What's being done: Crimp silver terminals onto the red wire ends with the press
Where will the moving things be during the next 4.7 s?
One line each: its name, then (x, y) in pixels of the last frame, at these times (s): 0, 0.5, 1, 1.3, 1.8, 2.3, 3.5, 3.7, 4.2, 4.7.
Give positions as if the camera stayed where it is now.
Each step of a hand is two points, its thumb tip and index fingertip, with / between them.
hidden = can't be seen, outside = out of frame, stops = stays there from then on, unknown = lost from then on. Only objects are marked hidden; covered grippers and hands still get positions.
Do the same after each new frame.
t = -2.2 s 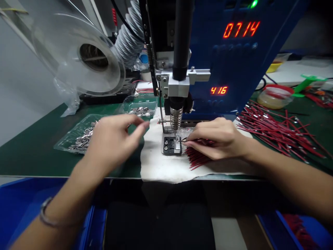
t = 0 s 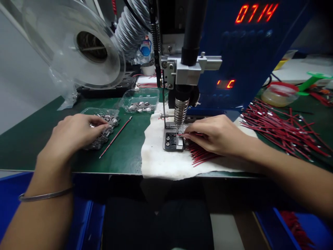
silver terminal: hidden hidden (155, 119) (174, 129) (173, 128) (175, 130) stops
left hand: (110, 124)/(103, 125) (108, 123)/(102, 125) (155, 123)/(153, 120) (174, 129)/(170, 130) (174, 129)/(173, 128) (176, 130)/(174, 132) (177, 131)/(172, 134) stops
right hand: (187, 137)/(188, 137) (188, 137)/(187, 136) (191, 135)/(183, 134) (191, 135)/(183, 134) (191, 136)/(182, 134) (188, 135)/(183, 134) (187, 135)/(184, 135) stops

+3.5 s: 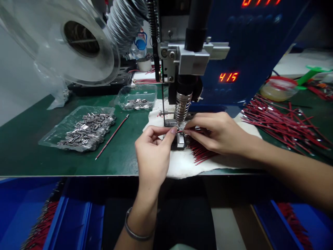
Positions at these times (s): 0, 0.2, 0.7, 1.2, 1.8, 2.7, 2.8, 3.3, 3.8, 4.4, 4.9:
red wire: (182, 131) (182, 131) (183, 130) (183, 130) hidden hidden hidden (192, 142) (193, 136) (187, 132) (184, 131)
silver terminal: hidden hidden hidden hidden hidden hidden (145, 98) (163, 127) (173, 127) (172, 126) (175, 129)
left hand: (178, 128)/(172, 132) (177, 129)/(172, 132) (177, 129)/(172, 133) (176, 129)/(171, 133) (137, 104)/(134, 104) (142, 97)/(140, 98) (144, 98)/(142, 100) (163, 128)/(161, 127) (173, 129)/(171, 130) (173, 127)/(171, 128) (176, 129)/(175, 129)
right hand: (188, 133)/(185, 132) (188, 133)/(186, 132) (189, 131)/(187, 131) (190, 132)/(188, 132) (262, 144)/(250, 141) (242, 132)/(236, 130) (221, 140)/(215, 141) (200, 140)/(197, 143) (200, 135)/(198, 138) (195, 131)/(190, 133) (189, 131)/(185, 132)

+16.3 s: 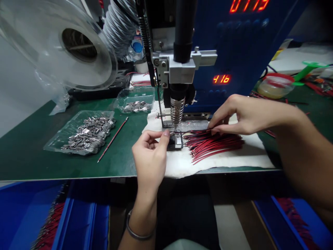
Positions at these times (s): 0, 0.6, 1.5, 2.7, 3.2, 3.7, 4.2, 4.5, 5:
black wire: (200, 131) (196, 132) (186, 132) (180, 132) stops
right hand: (217, 130)/(208, 134) (209, 133)/(205, 137) (195, 132)/(190, 134) (186, 134)/(180, 135) (186, 134)/(180, 135) stops

